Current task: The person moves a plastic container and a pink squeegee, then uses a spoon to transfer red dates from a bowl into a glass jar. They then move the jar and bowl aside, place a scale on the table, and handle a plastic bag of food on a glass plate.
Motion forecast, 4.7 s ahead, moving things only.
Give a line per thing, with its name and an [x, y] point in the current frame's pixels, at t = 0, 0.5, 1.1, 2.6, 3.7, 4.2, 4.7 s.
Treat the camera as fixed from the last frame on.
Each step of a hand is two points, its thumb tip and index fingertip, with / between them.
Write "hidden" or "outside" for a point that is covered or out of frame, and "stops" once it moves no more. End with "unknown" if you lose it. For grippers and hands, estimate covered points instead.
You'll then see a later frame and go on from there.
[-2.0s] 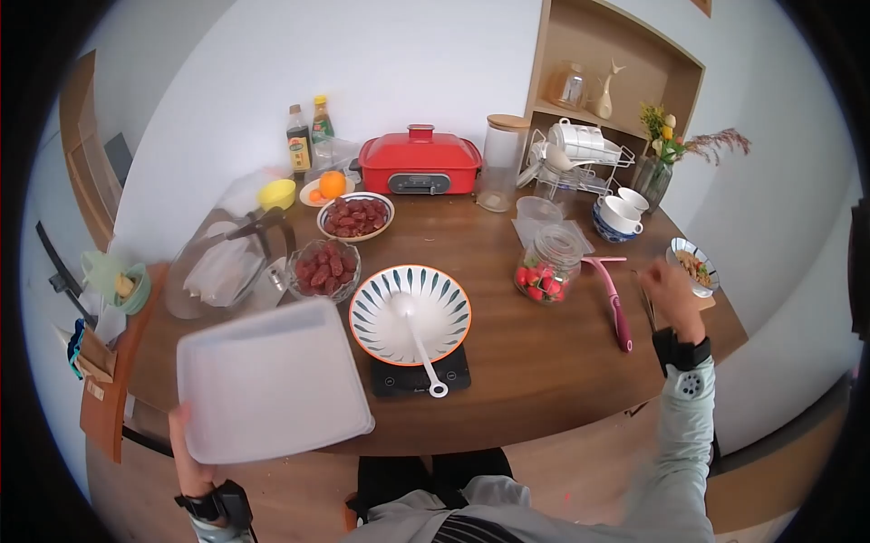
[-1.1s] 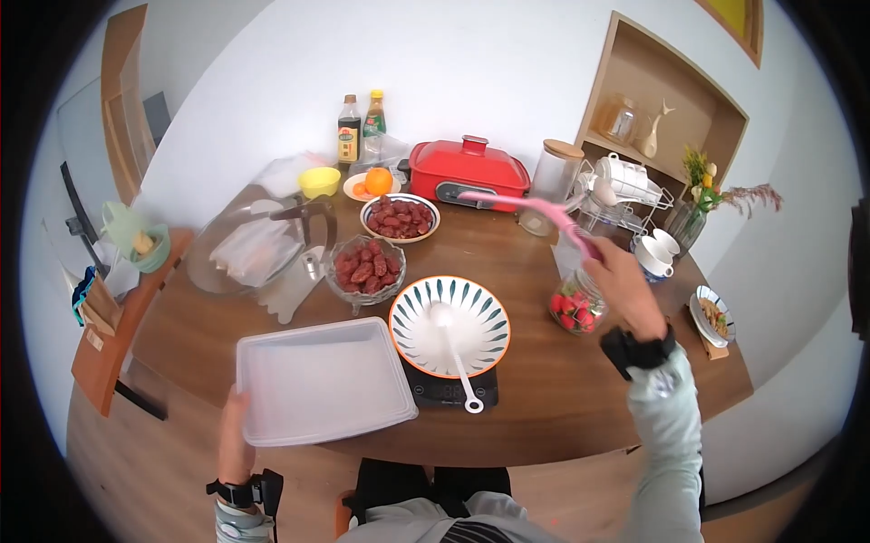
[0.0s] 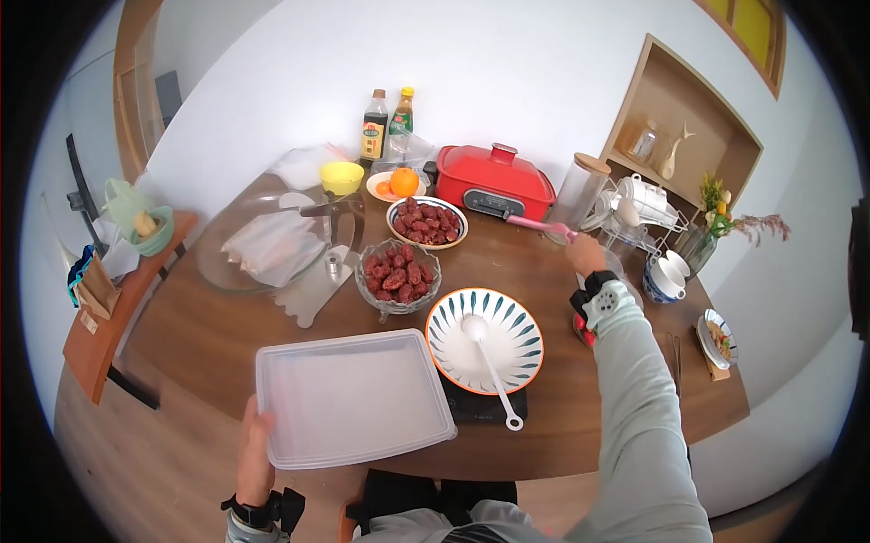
pink squeegee: [563, 233] [522, 231] [531, 248] [578, 320] [637, 389] [632, 401] [623, 435]
glass jar of strawberries: [583, 323] [583, 323] [583, 323] [616, 314] [662, 371] [663, 382] [665, 384]
right hand: [565, 240]/[572, 244] [524, 250]/[533, 249] [536, 271]/[542, 266] [594, 354]/[595, 338] [670, 438]/[668, 408] [658, 451]/[663, 421] [651, 491]/[656, 460]

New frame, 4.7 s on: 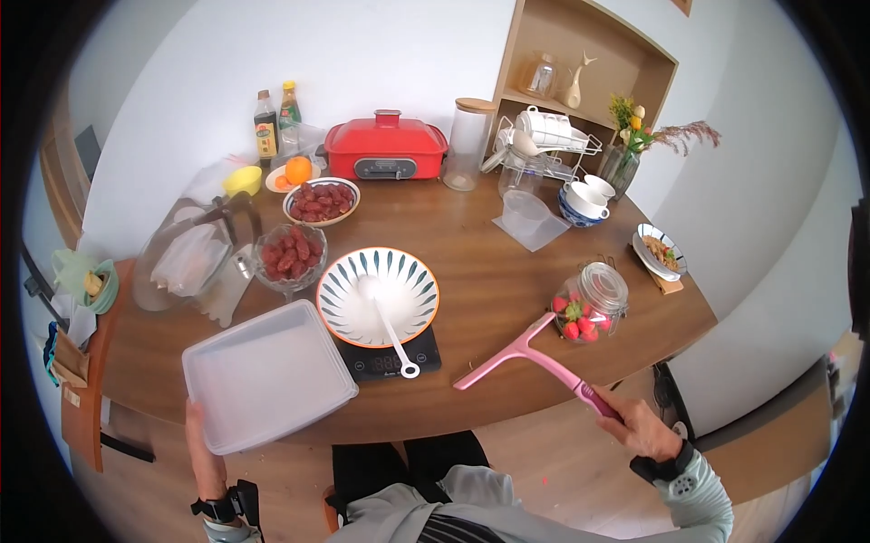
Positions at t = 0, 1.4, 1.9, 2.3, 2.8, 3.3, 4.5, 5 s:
pink squeegee: [552, 367] [579, 286] [475, 219] [503, 270] [601, 384] [542, 351] [528, 231] [543, 276]
glass jar of strawberries: [589, 304] [580, 259] [582, 250] stops
clear plastic cup: [523, 213] [523, 213] [523, 213] [523, 213] [523, 213] [523, 213] [523, 213] [517, 241]
flat clear zip bag: [531, 228] [531, 228] [531, 228] [531, 228] [531, 228] [531, 228] [531, 228] [520, 260]
right hand: [601, 423]/[598, 389] [604, 353]/[594, 353] [495, 250]/[494, 228] [534, 309]/[532, 284] [640, 433]/[636, 401] [602, 400]/[594, 364] [532, 250]/[537, 242] [569, 304]/[570, 291]

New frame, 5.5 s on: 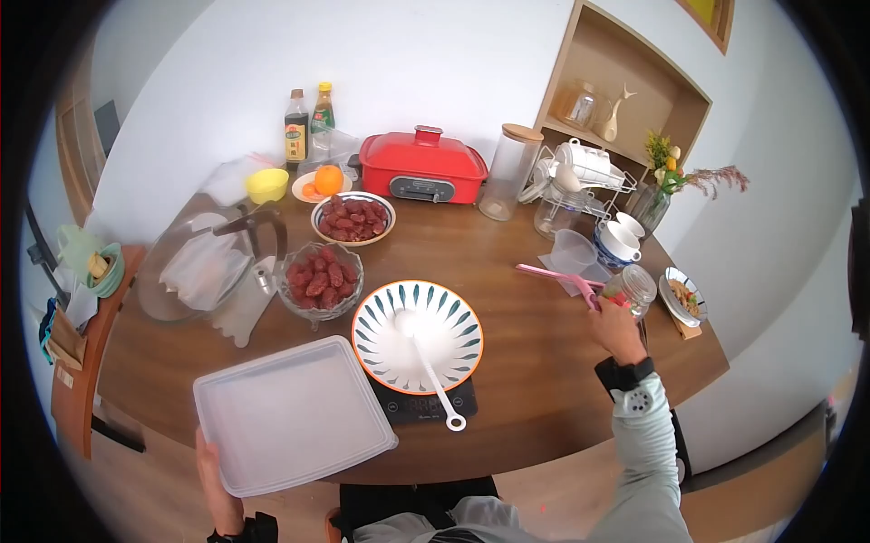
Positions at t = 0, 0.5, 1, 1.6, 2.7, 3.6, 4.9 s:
translucent rectangular plastic container: [292, 417] [292, 416] [293, 418] [292, 419] [293, 416] [284, 402] [285, 397]
pink squeegee: [585, 288] [520, 248] [518, 241] [511, 226] [545, 276] [633, 425] [555, 360]
clear plastic cup: [572, 254] [562, 244] [547, 236] [565, 259] [566, 265] [578, 275] [576, 266]
left hand: [207, 444]/[217, 418] [206, 442]/[218, 420] [208, 441]/[217, 417] [206, 441]/[217, 417] [209, 442]/[217, 419] [202, 430]/[216, 413] [190, 434]/[202, 416]
right hand: [593, 311]/[598, 303] [530, 278]/[534, 260] [526, 268]/[531, 254] [516, 245]/[521, 235] [587, 297]/[574, 279] [684, 460]/[677, 432] [571, 276]/[576, 277]

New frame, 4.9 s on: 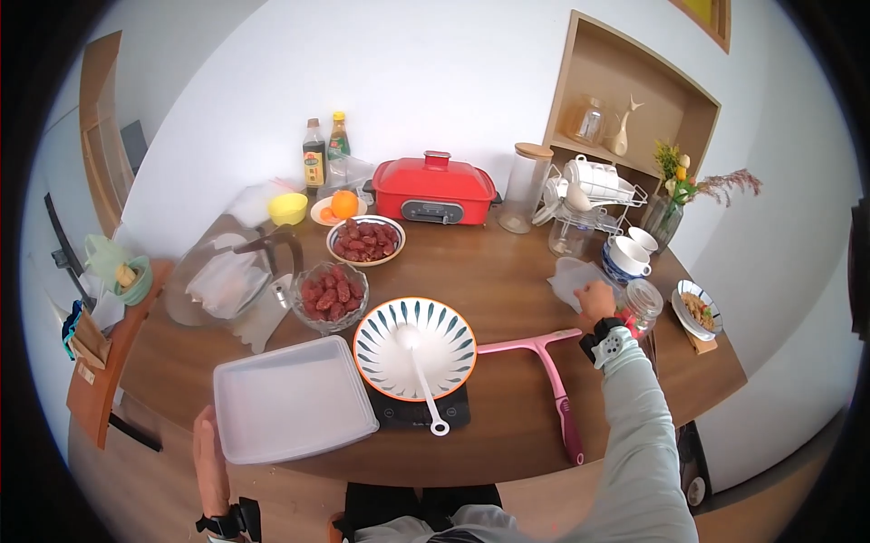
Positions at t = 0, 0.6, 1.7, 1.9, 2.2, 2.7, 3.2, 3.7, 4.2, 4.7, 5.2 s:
translucent rectangular plastic container: [294, 399] [293, 400] [342, 402] stops
glass jar of strawberries: [638, 310] [638, 310] [630, 314] [627, 318] [628, 325] [603, 240] [468, 241] [461, 245] stops
tall glass jar with wooden lid: [525, 187] [525, 187] [525, 187] [525, 187] [525, 187] [525, 187] [525, 187] [525, 187] [522, 188] [520, 189] [531, 231]
left hand: [201, 420]/[215, 409] [210, 421]/[217, 406] [452, 328]/[453, 264] [617, 327]/[593, 288] [645, 311]/[618, 318] [604, 233]/[579, 225] [472, 230]/[469, 233] [468, 228]/[446, 226] [465, 220]/[440, 189] [451, 216]/[430, 184] [496, 232]/[477, 185]
right hand: [576, 292]/[582, 293] [525, 315]/[529, 318] [657, 293]/[644, 303] [653, 299]/[641, 305] [646, 313]/[632, 322] [628, 228]/[614, 225] [482, 214]/[477, 223] [484, 210]/[490, 217] [518, 156]/[543, 136] [520, 164]/[538, 150] [534, 190]/[552, 173]

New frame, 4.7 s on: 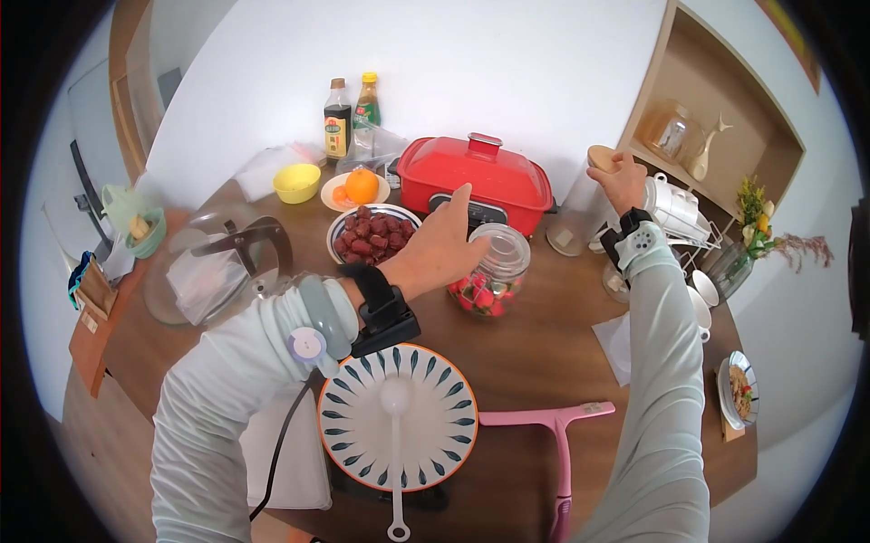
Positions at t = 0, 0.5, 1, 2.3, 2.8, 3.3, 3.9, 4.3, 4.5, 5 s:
pink squeegee: [563, 459] [563, 459] [563, 459] [633, 171] [577, 197] [575, 217] [582, 236] [590, 257] [591, 265] [593, 286]
tall glass jar with wooden lid: [583, 202] [591, 277] [527, 319] [502, 299] [510, 290] [512, 290] [507, 296] stops
left hand: [483, 241]/[462, 187] [543, 296]/[528, 209] [563, 328]/[579, 248] [544, 301]/[541, 225] [535, 297]/[543, 223] [532, 296]/[542, 221] [537, 296]/[545, 223] [539, 296]/[544, 224] [545, 299]/[542, 227] [538, 308]/[543, 224]
right hand: [590, 172]/[616, 158] [613, 232]/[640, 209] [552, 300]/[590, 235] [650, 216]/[653, 186] [575, 214]/[580, 211] [570, 227]/[573, 229] [581, 252]/[588, 231] [592, 266]/[595, 273] [596, 283]/[597, 281] [607, 311]/[601, 303]

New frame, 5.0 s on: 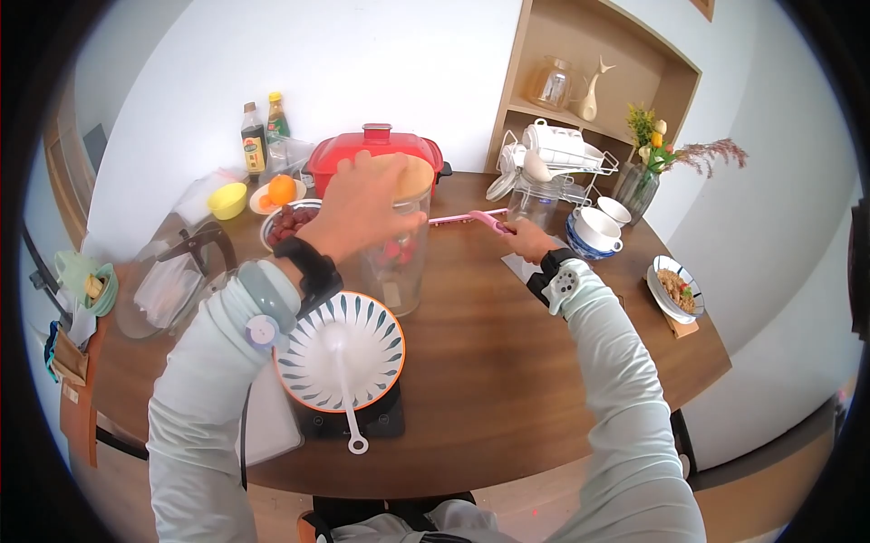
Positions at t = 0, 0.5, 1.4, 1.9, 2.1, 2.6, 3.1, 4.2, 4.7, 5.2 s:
pink squeegee: [491, 223] [496, 234] [517, 311] [534, 405] [559, 468] [668, 479] [497, 228] [484, 286] [488, 243] [485, 264]
tall glass jar with wooden lid: [398, 236] [369, 232] [358, 238] stops
clear plastic cup: hidden hidden [560, 282] [571, 298] [571, 298] [571, 298] [571, 298] [571, 298] [593, 308] [588, 311]
flat clear zip bag: [525, 269] [525, 269] [541, 285] [554, 295] [554, 295] [554, 295] [554, 295] [554, 295] [568, 294] [561, 310]
left hand: [414, 222]/[403, 163] [387, 219]/[370, 161] [376, 213]/[361, 169] [380, 216]/[362, 167] [379, 213]/[364, 161] [376, 211]/[362, 169] stops
right hand: [503, 235]/[499, 232] [519, 252]/[511, 242] [551, 339]/[543, 320] [580, 446]/[579, 416] [606, 510]/[609, 479] [711, 514]/[711, 486] [532, 252]/[528, 236] [507, 316]/[510, 303] [510, 267]/[514, 250] [503, 292]/[508, 276]

